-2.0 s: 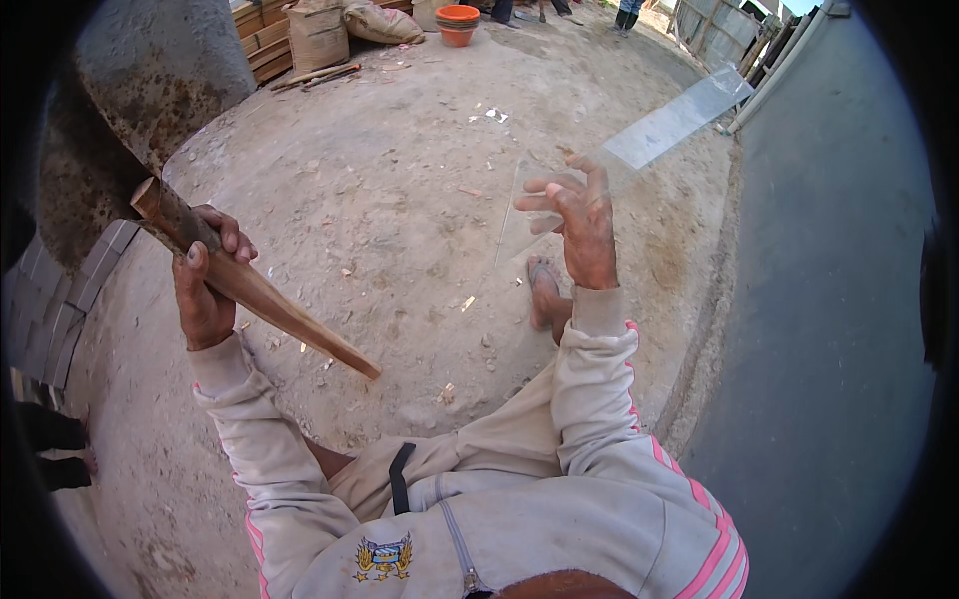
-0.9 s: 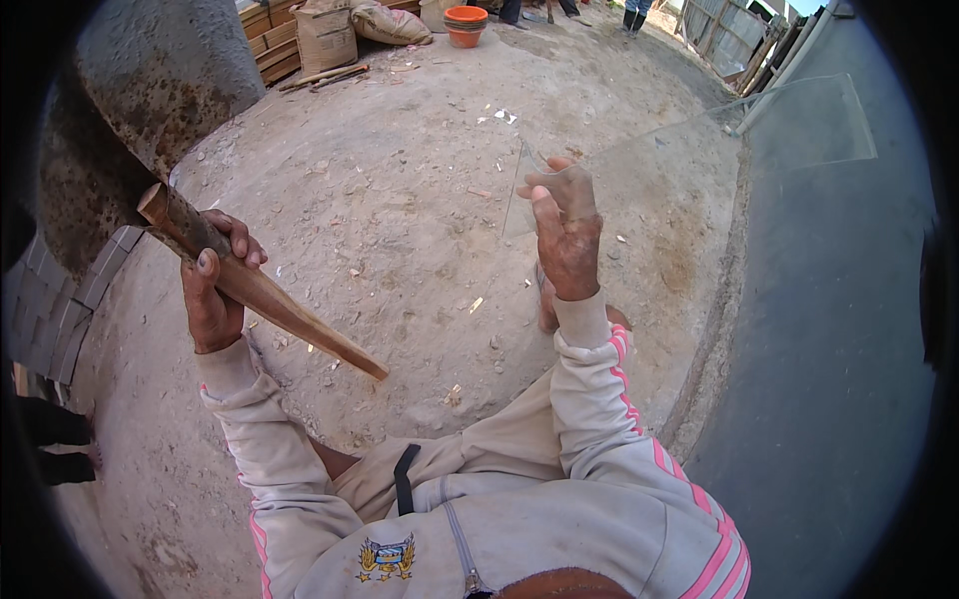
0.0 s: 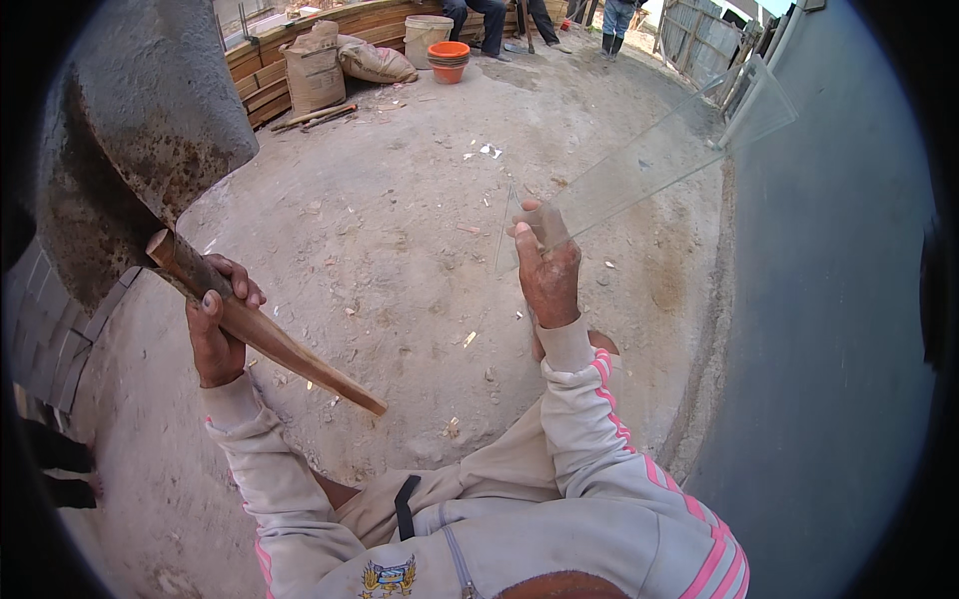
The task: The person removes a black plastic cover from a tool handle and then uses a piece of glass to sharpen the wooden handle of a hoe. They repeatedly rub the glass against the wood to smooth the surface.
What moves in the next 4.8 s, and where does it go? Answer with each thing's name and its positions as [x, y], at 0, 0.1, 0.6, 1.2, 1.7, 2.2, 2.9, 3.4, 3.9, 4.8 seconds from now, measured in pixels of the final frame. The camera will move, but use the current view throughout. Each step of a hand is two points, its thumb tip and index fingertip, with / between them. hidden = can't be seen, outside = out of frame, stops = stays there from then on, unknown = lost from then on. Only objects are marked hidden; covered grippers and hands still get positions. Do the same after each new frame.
shovel with wooden handle: [213, 292] [213, 289] [207, 289] [215, 297] [208, 281] [218, 283] [259, 254] [263, 288] [280, 309] [312, 278]
long shard of clear glass: [644, 169] [644, 169] [625, 165] [599, 178] [537, 192] [540, 213] [469, 255] [442, 261] [378, 291] [365, 302]
left hand: [210, 295]/[226, 265] [214, 293]/[228, 262] [211, 292]/[228, 261] [215, 287]/[225, 255] [188, 295]/[211, 248] [202, 289]/[224, 254] [298, 268]/[273, 251] [289, 303]/[302, 270] [307, 331]/[324, 258] [340, 317]/[349, 291]
right hand: [522, 227]/[528, 204] [526, 223]/[533, 200] [521, 227]/[523, 210] [511, 233]/[512, 214] [471, 260]/[466, 242] [481, 248]/[473, 232] [496, 225]/[478, 220] [440, 233]/[423, 242] [378, 270]/[364, 286] [391, 281]/[364, 325]

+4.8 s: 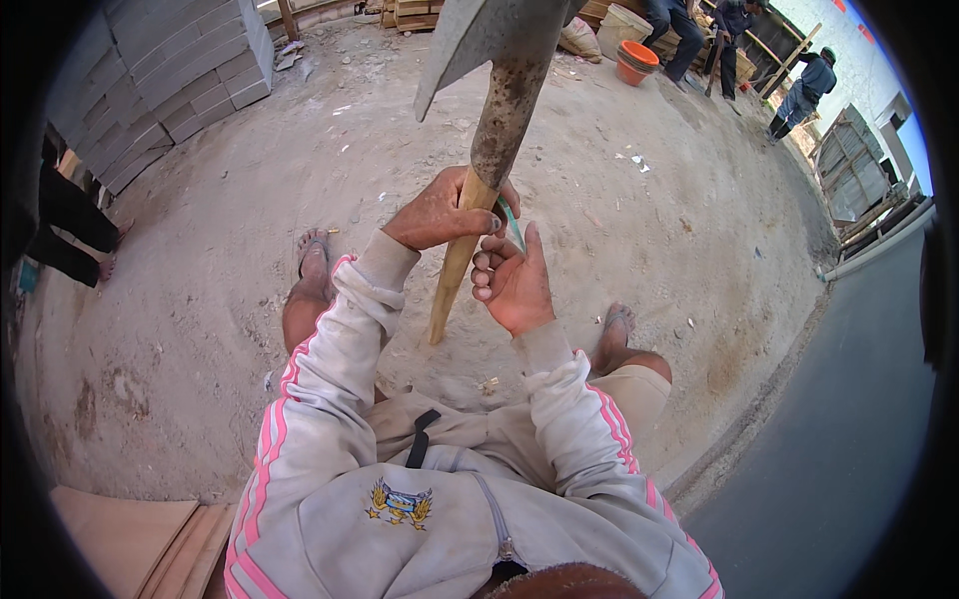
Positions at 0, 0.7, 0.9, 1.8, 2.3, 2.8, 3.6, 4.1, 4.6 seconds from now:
shovel with wooden handle: [484, 177] [491, 174] [484, 178] [438, 141] [381, 135] [401, 142] [381, 235] [379, 241] [386, 263]
long shard of clear glass: [512, 228] [520, 248] [514, 259] [553, 266] [555, 269] [565, 254] [422, 270] [408, 282] [416, 279]
left hand: [494, 226]/[511, 209] [497, 231]/[513, 215] [492, 231]/[510, 214] [428, 138]/[452, 139] [373, 135]/[399, 118] [412, 153]/[418, 127] [414, 252]/[391, 205] [406, 272]/[379, 212] [418, 286]/[386, 231]
right hand: [536, 224]/[492, 248] [530, 228]/[502, 235] [527, 239]/[507, 262] [576, 225]/[561, 227] [577, 223]/[544, 218] [564, 219]/[541, 213] [438, 289]/[453, 271] [441, 308]/[445, 275] [445, 307]/[452, 276]

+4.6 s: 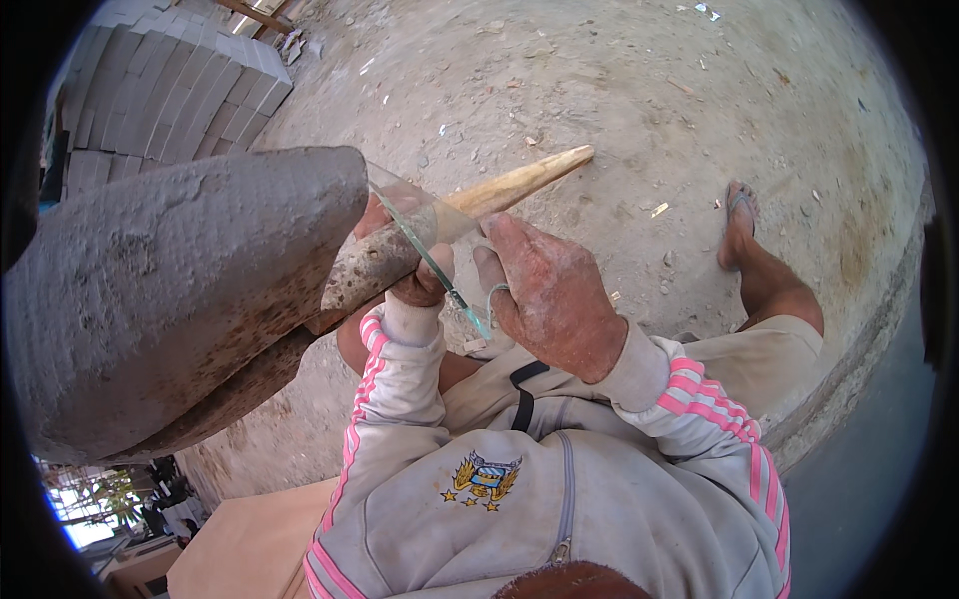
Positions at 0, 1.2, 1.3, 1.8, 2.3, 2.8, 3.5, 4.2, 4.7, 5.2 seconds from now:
shovel with wooden handle: [405, 247] [429, 242] [421, 239] [431, 235] [429, 240] [427, 230] [433, 213] [430, 218] [439, 226] [431, 232]
long shard of clear glass: [447, 252] [499, 212] [452, 256] [463, 243] [469, 233] [499, 208] [530, 208] [493, 192] [551, 175] [509, 196]
left hand: [446, 265]/[397, 206] [450, 292]/[407, 209] [447, 278]/[400, 204] [452, 283]/[403, 210] [447, 282]/[399, 212] [443, 266]/[406, 204] [447, 223]/[413, 186] [445, 224]/[412, 190] [463, 237]/[418, 197] [456, 242]/[415, 206]
right hand: [496, 272]/[490, 234] [532, 261]/[530, 224] [519, 268]/[516, 230] [526, 256]/[523, 229] [515, 256]/[522, 227] [537, 241]/[543, 217] [551, 228]/[555, 199] [525, 227]/[531, 201] [558, 215]/[565, 193] [532, 221]/[539, 197]

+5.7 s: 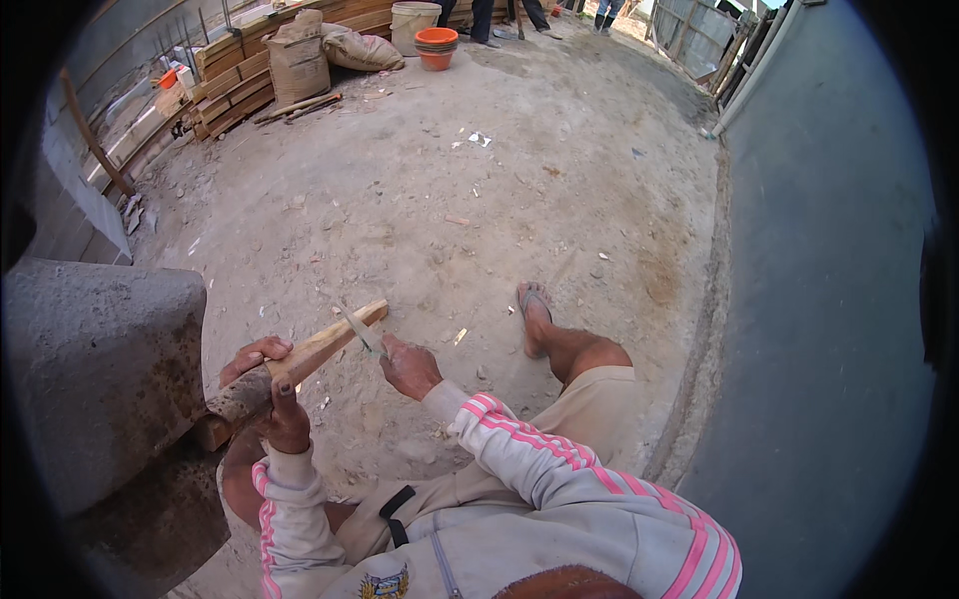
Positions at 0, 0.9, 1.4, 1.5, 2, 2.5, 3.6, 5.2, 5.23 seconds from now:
shovel with wooden handle: [262, 383] [279, 235] [473, 254] [502, 263] [539, 276] [364, 223] [355, 244] [398, 287] [404, 284]
long shard of clear glass: [366, 332] [450, 312] [428, 335] [427, 341] [435, 355] [410, 436] [549, 326] [540, 328] [538, 328]
left hand: [282, 379]/[257, 359] [158, 258]/[182, 249] [321, 280]/[346, 280] [347, 288]/[373, 289] [391, 310]/[413, 309] [330, 313]/[363, 318] [384, 266]/[363, 262] [461, 318]/[457, 277] [466, 315]/[460, 275]
right hand: [381, 355]/[387, 344] [417, 321]/[410, 308] [407, 367]/[398, 348] [407, 370]/[393, 342] [419, 391]/[414, 359] [407, 472]/[391, 445] [561, 277]/[527, 269] [533, 306]/[510, 308] [530, 310]/[510, 311]

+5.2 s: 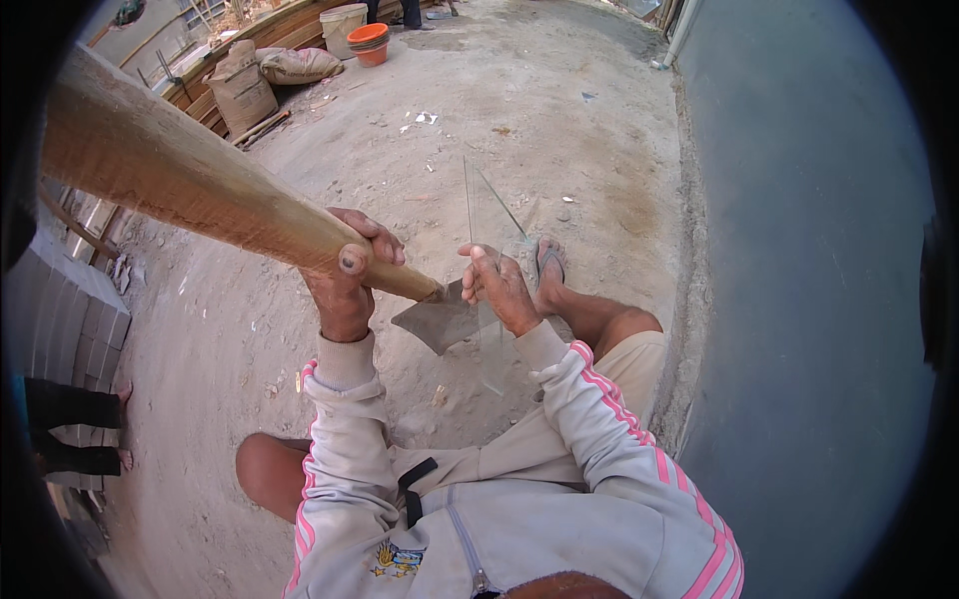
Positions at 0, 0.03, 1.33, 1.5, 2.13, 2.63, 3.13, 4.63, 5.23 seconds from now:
shovel with wooden handle: [307, 240] [311, 236] [413, 277] [420, 279] [426, 281] [382, 280] [361, 239] [194, 304] [187, 328]
long shard of clear glass: [491, 270] [491, 270] [393, 301] [409, 298] [415, 289] [403, 289] [546, 257] [362, 242] [376, 296]
left hand: [357, 251]/[363, 224] [361, 247]/[366, 221] [367, 263]/[349, 236] [373, 267]/[354, 239] [385, 271]/[362, 250] [382, 267]/[358, 243] [407, 241]/[394, 237] [200, 277]/[199, 281] [204, 312]/[205, 303]
right hand: [477, 248]/[461, 258] [476, 254]/[462, 261] [443, 332]/[450, 313] [447, 329]/[454, 310] [448, 329]/[454, 308] [449, 328]/[453, 311] [526, 235]/[509, 233] [321, 214]/[318, 213] [332, 268]/[332, 273]

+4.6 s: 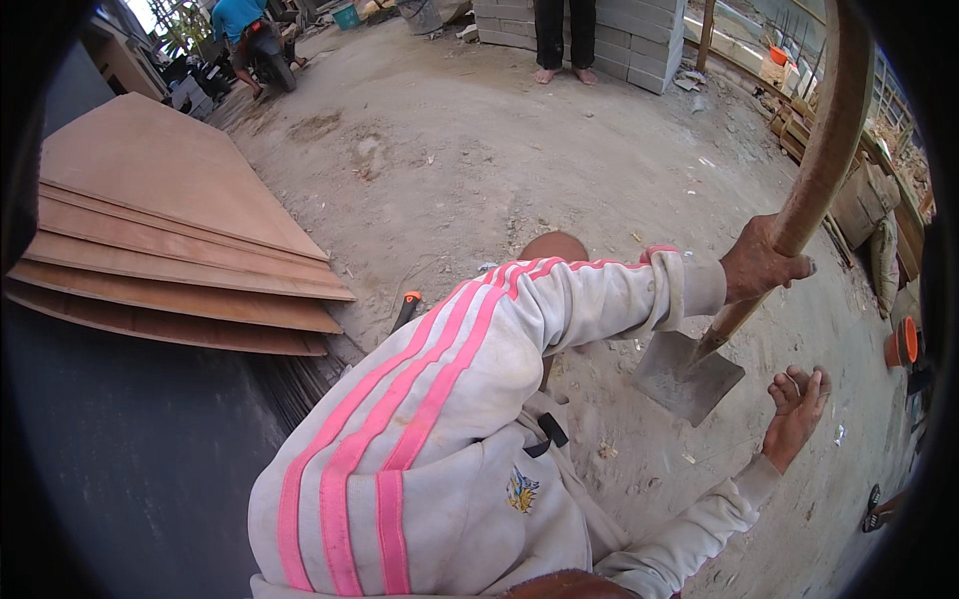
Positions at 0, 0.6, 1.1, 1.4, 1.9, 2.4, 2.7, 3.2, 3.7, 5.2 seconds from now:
shovel with wooden handle: [782, 247] [791, 260] [792, 285] [798, 304] [780, 231] [780, 184] [765, 162] [695, 144] [710, 189] [708, 283]
long shard of clear glass: [787, 412] [756, 440] [752, 422] [723, 412] [756, 439] [803, 424] [809, 411] [770, 369] [755, 355] [718, 354]
left hand: [812, 267]/[796, 253] [818, 301]/[804, 283] [813, 263]/[809, 259] [813, 278]/[810, 267] [810, 216]/[805, 201] [824, 187]/[808, 171] [804, 157]/[792, 148] [734, 127]/[724, 124] [650, 91]/[685, 110] [665, 311]/[682, 261]
right hand: [817, 373]/[814, 365] [789, 400]/[780, 393] [751, 417]/[740, 414] [736, 407]/[725, 406] [782, 409]/[772, 406] [847, 381]/[839, 368] [846, 376]/[837, 365] [802, 334]/[792, 328] [762, 325]/[746, 319] [702, 344]/[698, 346]

